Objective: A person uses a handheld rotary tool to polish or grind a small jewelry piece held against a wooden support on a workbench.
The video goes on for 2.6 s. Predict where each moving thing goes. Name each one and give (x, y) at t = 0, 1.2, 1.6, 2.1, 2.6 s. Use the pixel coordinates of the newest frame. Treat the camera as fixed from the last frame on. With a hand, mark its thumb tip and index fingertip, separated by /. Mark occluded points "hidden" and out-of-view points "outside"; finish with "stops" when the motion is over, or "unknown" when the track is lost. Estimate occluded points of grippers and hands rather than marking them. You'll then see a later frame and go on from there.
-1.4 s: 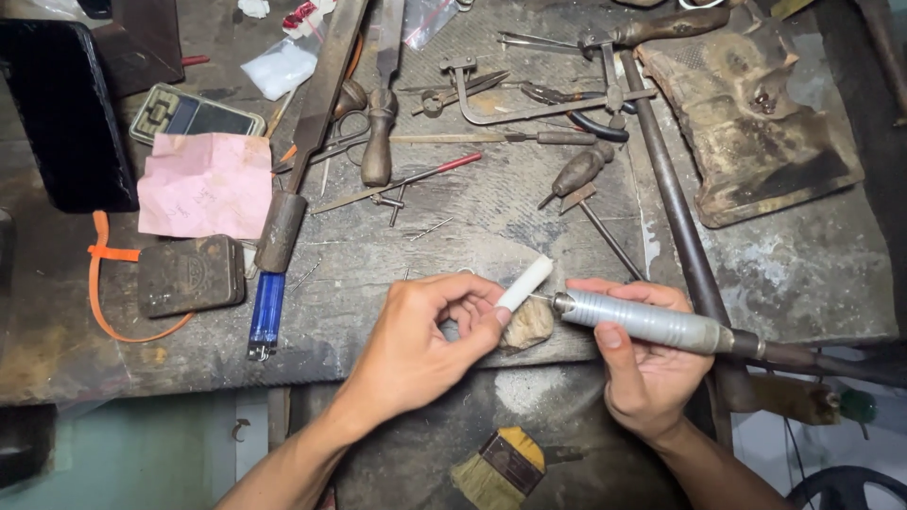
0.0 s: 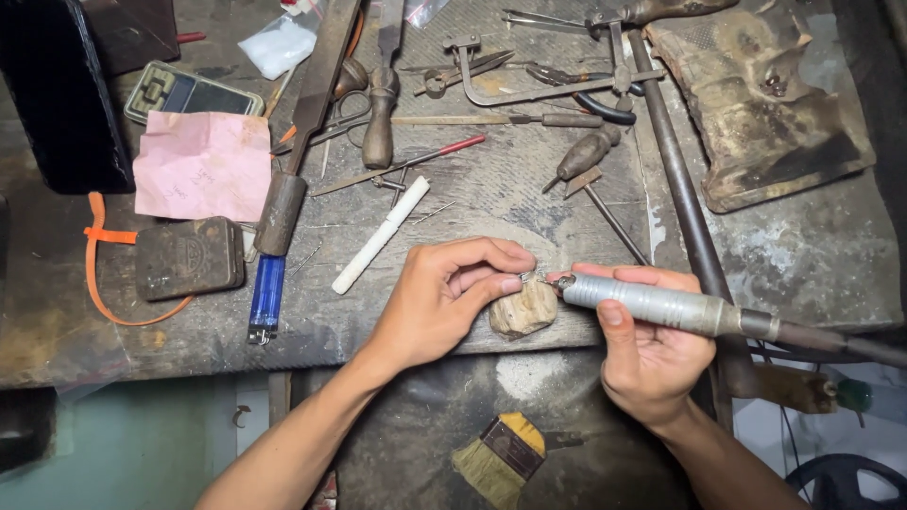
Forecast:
left hand: (518, 285)/(528, 274) (518, 282)/(525, 279) (519, 282)/(526, 279) (520, 280)/(512, 291) (519, 280)/(511, 289)
right hand: (606, 299)/(624, 275) (597, 298)/(620, 276) (596, 299)/(619, 276) (581, 300)/(607, 275) (580, 299)/(606, 277)

